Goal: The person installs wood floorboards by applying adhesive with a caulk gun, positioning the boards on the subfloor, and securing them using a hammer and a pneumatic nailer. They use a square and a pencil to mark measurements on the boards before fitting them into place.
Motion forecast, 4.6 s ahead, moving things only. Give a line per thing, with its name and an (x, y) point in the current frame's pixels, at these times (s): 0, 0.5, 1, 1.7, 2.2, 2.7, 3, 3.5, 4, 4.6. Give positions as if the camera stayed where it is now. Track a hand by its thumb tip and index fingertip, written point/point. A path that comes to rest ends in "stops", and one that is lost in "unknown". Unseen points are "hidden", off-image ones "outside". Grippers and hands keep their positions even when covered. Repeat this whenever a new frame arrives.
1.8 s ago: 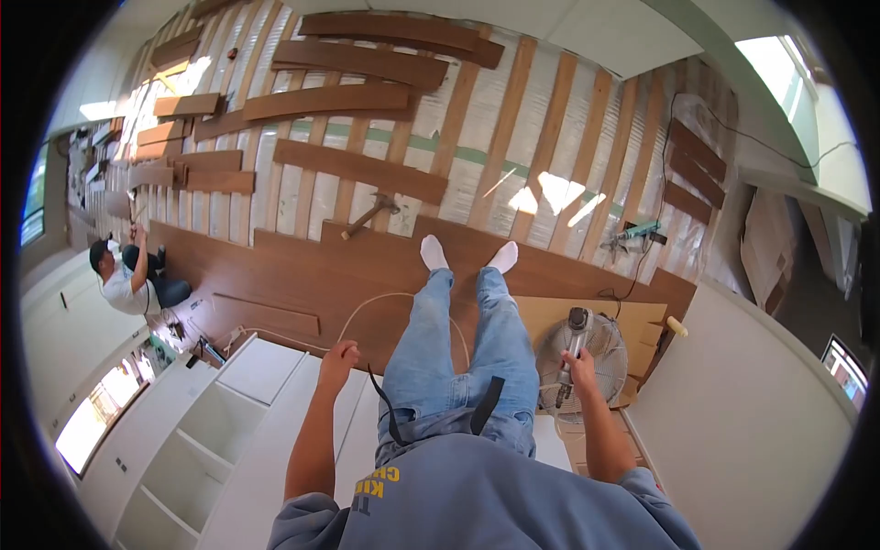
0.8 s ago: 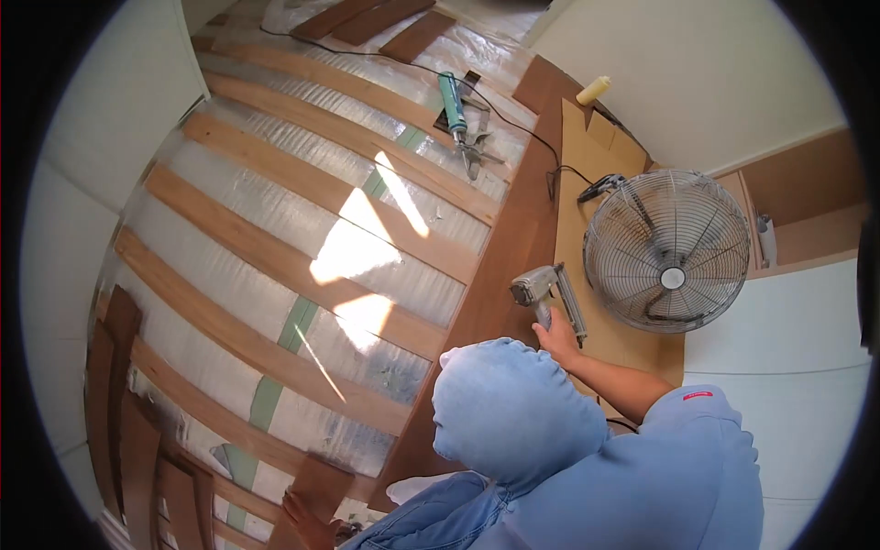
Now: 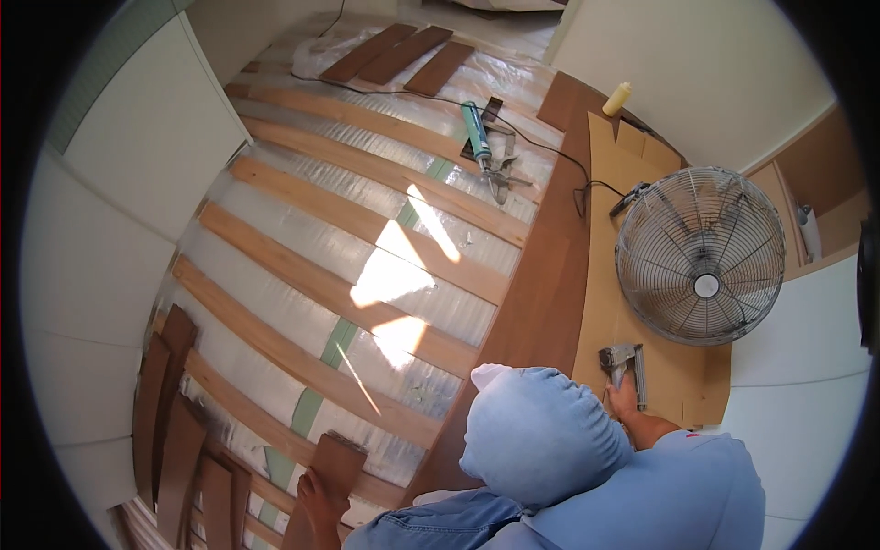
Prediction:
black power cord: (539, 144) (539, 144) (481, 120) (456, 194) (558, 125) (596, 111) (593, 104) stops
teal caulk gun: (481, 146) (481, 146) (481, 146) (481, 146) (481, 146) (481, 146) (481, 146) (474, 139) (430, 152) (371, 207)
left hand: (344, 499)/(309, 470) (338, 489)/(309, 461) (315, 442)/(295, 431) (392, 144)/(419, 142) (496, 86)/(487, 85) (435, 238)/(431, 240) (421, 269)/(415, 273) (439, 304)/(431, 311) (414, 270)/(403, 274) (364, 242)/(360, 240)
right hand: (608, 385)/(620, 378) (580, 287)/(579, 291) (497, 126)/(498, 120) (566, 181)/(554, 180) (681, 110)/(680, 112) (647, 135)/(648, 137) (545, 149)/(545, 151) (451, 168)/(474, 161) (410, 177)/(430, 170) (485, 160)/(498, 154)

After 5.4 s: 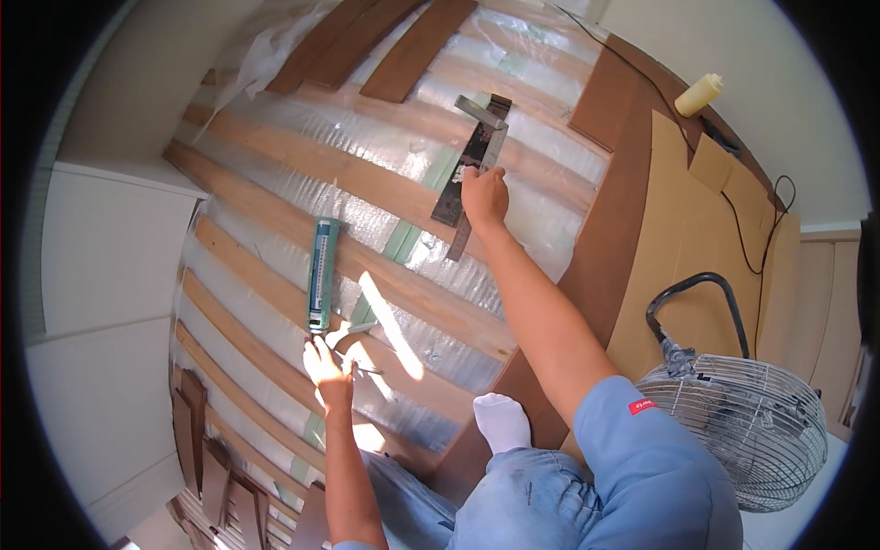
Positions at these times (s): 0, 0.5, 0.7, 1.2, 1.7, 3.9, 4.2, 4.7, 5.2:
teal caulk gun: (320, 300) (320, 294) (320, 289) (319, 322) (319, 307) (385, 477) (413, 479) (412, 487) (443, 445)
metal square and dark flat bar: (474, 159) (468, 156) (397, 147) (277, 213) (259, 258) hidden hidden hidden hidden
left hand: (351, 360)/(316, 336) (353, 357)/(313, 340) (355, 351)/(316, 336) (362, 347)/(325, 334) (361, 336)/(329, 320) (444, 509)/(446, 500) (441, 511)/(439, 506) (437, 509)/(432, 505) (431, 512)/(425, 505)
right hand: (475, 169)/(490, 178) (452, 174)/(485, 164) (393, 174)/(416, 156) (276, 210)/(288, 208) (274, 263)/(275, 262) (408, 517)/(408, 473) (442, 512)/(435, 475) (438, 513)/(427, 480) (490, 470)/(484, 443)

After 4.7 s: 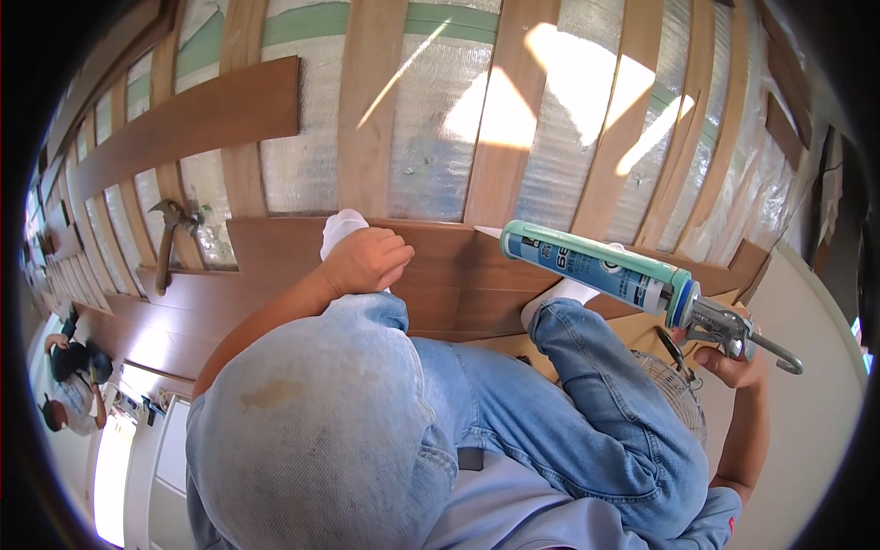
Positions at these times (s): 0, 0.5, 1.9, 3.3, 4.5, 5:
teal caulk gun: (639, 283) (672, 279) (781, 320) (794, 340) (786, 323) (773, 331)
left hand: (399, 266)/(406, 257) (386, 261)/(400, 248) (337, 236)/(343, 223) (342, 229)/(345, 213) stops
right hand: (699, 355)/(694, 310) (707, 346)/(710, 324) (793, 348)/(772, 346) (787, 348)/(779, 345) (775, 330)/(767, 324) (766, 343)/(758, 336)

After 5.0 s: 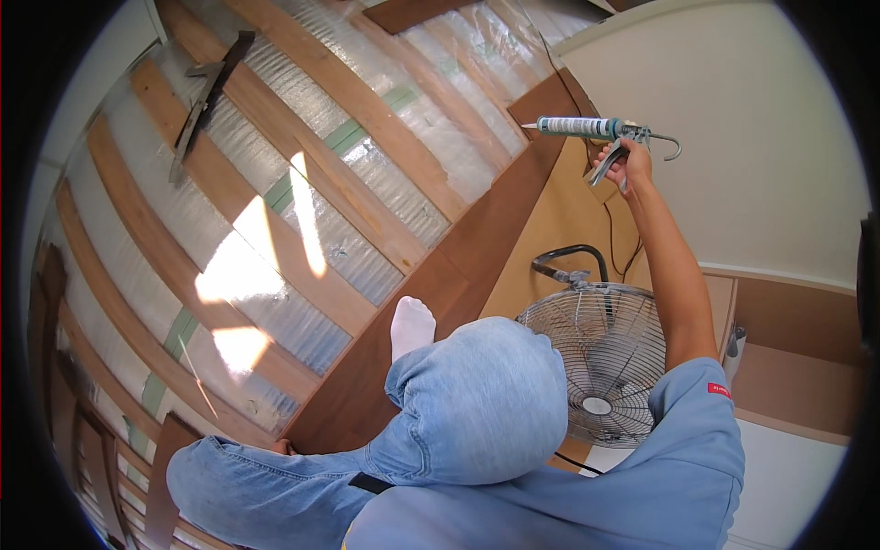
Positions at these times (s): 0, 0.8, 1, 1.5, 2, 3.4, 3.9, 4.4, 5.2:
teal caulk gun: (600, 129) (594, 131) (590, 128) (586, 125) (571, 121) (271, 152) stops
long brown floorboard: (165, 467) (165, 467) (165, 467) (165, 467) (165, 467) (165, 496) (177, 474) (203, 399) (381, 274)
left hand: (291, 451)/(282, 441) (289, 450)/(281, 440) (289, 451)/(281, 440) (289, 452)/(281, 441) (293, 446)/(285, 435) (198, 465)/(160, 437) (227, 418)/(185, 376) (250, 395)/(235, 377) (236, 419)/(244, 421)
right hand: (622, 137)/(611, 143) (615, 134)/(605, 145) (610, 132)/(602, 144) (603, 130)/(597, 144) (604, 101)/(590, 131) (291, 191)/(286, 173) (212, 385)/(192, 371) (227, 345)/(254, 326) (408, 177)/(434, 190)

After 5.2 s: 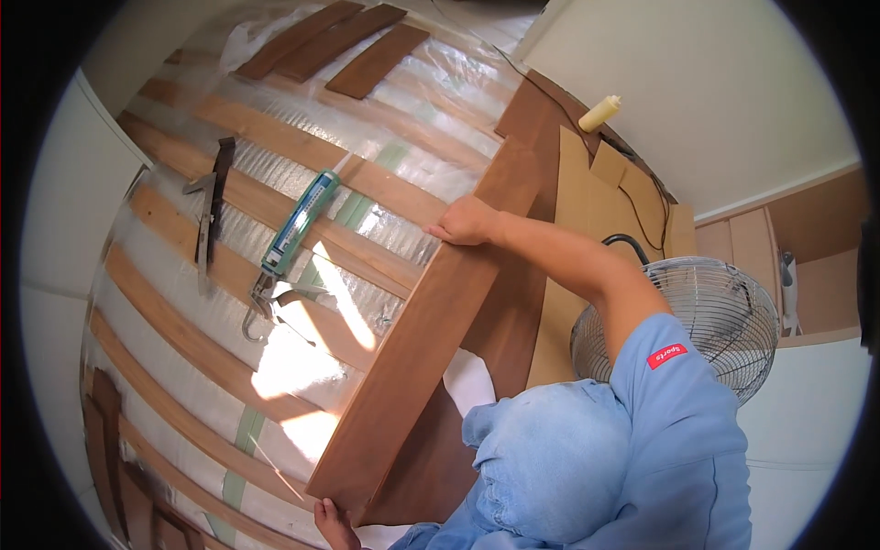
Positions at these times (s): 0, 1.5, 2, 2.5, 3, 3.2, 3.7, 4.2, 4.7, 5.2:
long brown floorboard: (429, 330) (441, 294) (445, 291) (444, 292) (442, 299) (445, 294) (437, 330) (437, 326) (451, 305) (440, 289)
left hand: (323, 497)/(332, 497) (345, 481)/(346, 471) (349, 479)/(350, 470) (352, 474)/(354, 466) (354, 463)/(361, 471) (354, 460)/(360, 470) (361, 460)/(365, 471) (376, 464)/(381, 482) outside outside
right hand: (426, 230)/(455, 234) (433, 213)/(452, 219) (440, 210)/(452, 213) (443, 204)/(452, 206) (456, 185)/(450, 178) (451, 184)/(440, 176) (428, 184)/(428, 163) (419, 228)/(415, 200) (448, 240)/(444, 215) (478, 298)/(478, 275)

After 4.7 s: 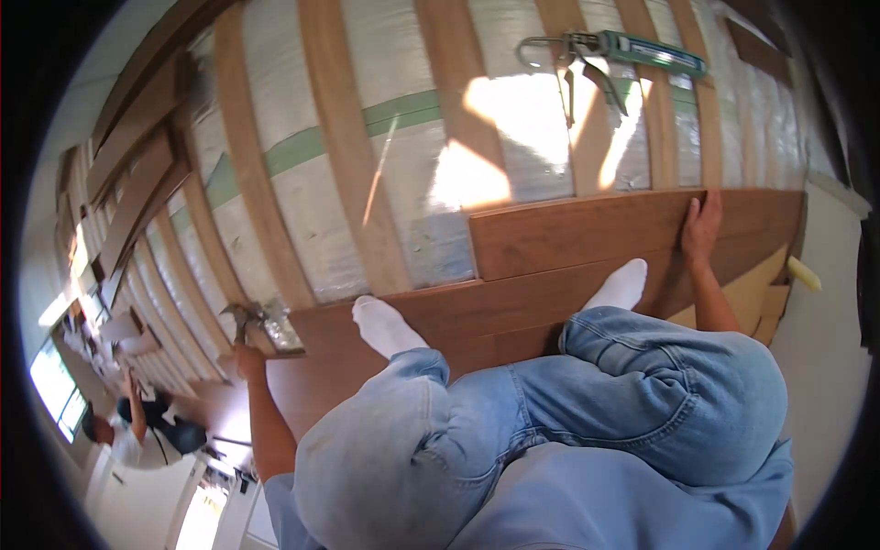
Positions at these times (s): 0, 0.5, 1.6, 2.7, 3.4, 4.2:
long brown floorboard: (626, 224) (639, 212) stops
claw hammer: (243, 334) (237, 304) (741, 169) (730, 185) (744, 189) (428, 289)
left hand: (251, 341)/(244, 330) (236, 314)/(230, 315) (666, 134)/(658, 115) (652, 149)/(651, 136) (664, 155)/(663, 139) (424, 288)/(403, 274)
right hand: (700, 202)/(716, 189) (675, 257)/(690, 246) (682, 236)/(696, 225) (683, 237)/(698, 227) (683, 237)/(696, 228) (692, 242)/(704, 228)

